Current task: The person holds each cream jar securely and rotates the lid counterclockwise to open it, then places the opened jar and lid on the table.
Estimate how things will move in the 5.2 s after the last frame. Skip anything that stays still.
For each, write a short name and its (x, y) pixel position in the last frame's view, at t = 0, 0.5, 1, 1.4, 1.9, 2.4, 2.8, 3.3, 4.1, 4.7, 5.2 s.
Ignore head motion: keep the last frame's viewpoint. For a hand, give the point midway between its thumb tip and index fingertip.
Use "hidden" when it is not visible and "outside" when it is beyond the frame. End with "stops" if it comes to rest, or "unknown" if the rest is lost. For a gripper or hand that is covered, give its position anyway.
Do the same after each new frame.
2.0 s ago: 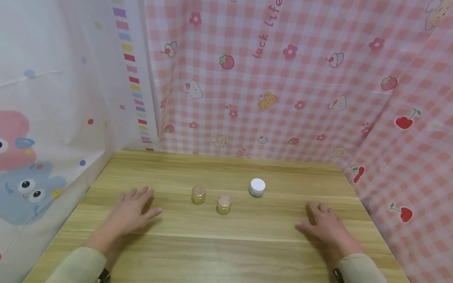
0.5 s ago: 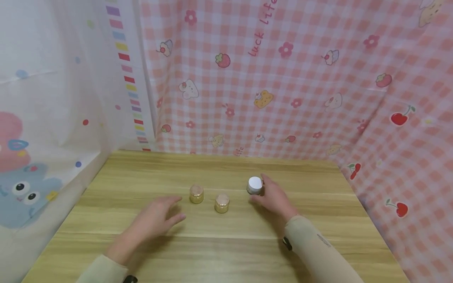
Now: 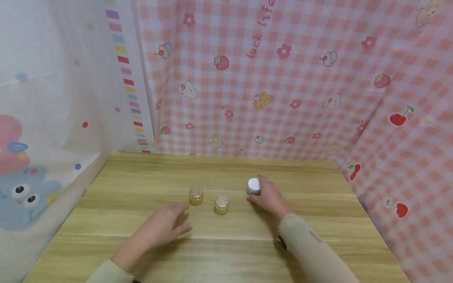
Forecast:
frosted cream jar: (253, 189) (254, 191) (263, 195) (271, 198) (266, 208) (249, 219) (238, 216) (234, 217) stops
white round jar lid: (254, 184) (255, 186) (264, 191) (272, 193) (265, 202) (247, 213) (236, 210) (233, 210) stops
left hand: (190, 212) (193, 214) (194, 215) (195, 215) (204, 216) (223, 211) (230, 206) (234, 207) (232, 207) (233, 212) (232, 211)
right hand: (251, 183) (250, 188) (258, 191) (266, 194) (261, 204) (246, 209) (237, 205) (234, 206) (227, 213) stops

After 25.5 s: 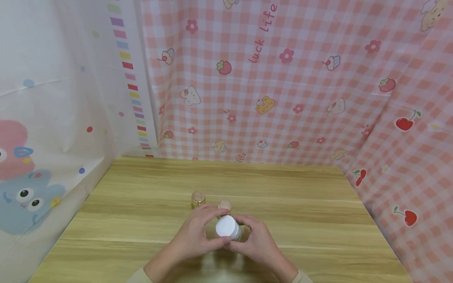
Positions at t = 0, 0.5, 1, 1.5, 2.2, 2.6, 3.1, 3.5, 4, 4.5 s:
frosted cream jar: (232, 230) (231, 231) (232, 231) (232, 229) (234, 226) (237, 225) (248, 224) (262, 223) (269, 221) (276, 215)
white round jar lid: (226, 226) (224, 225) (222, 224) (221, 223) (219, 222) (217, 222) (219, 225) (223, 229) stops
right hand: (224, 227) (224, 228) (224, 228) (226, 227) (228, 224) (232, 223) (242, 221) (256, 220) (263, 218) (270, 212)

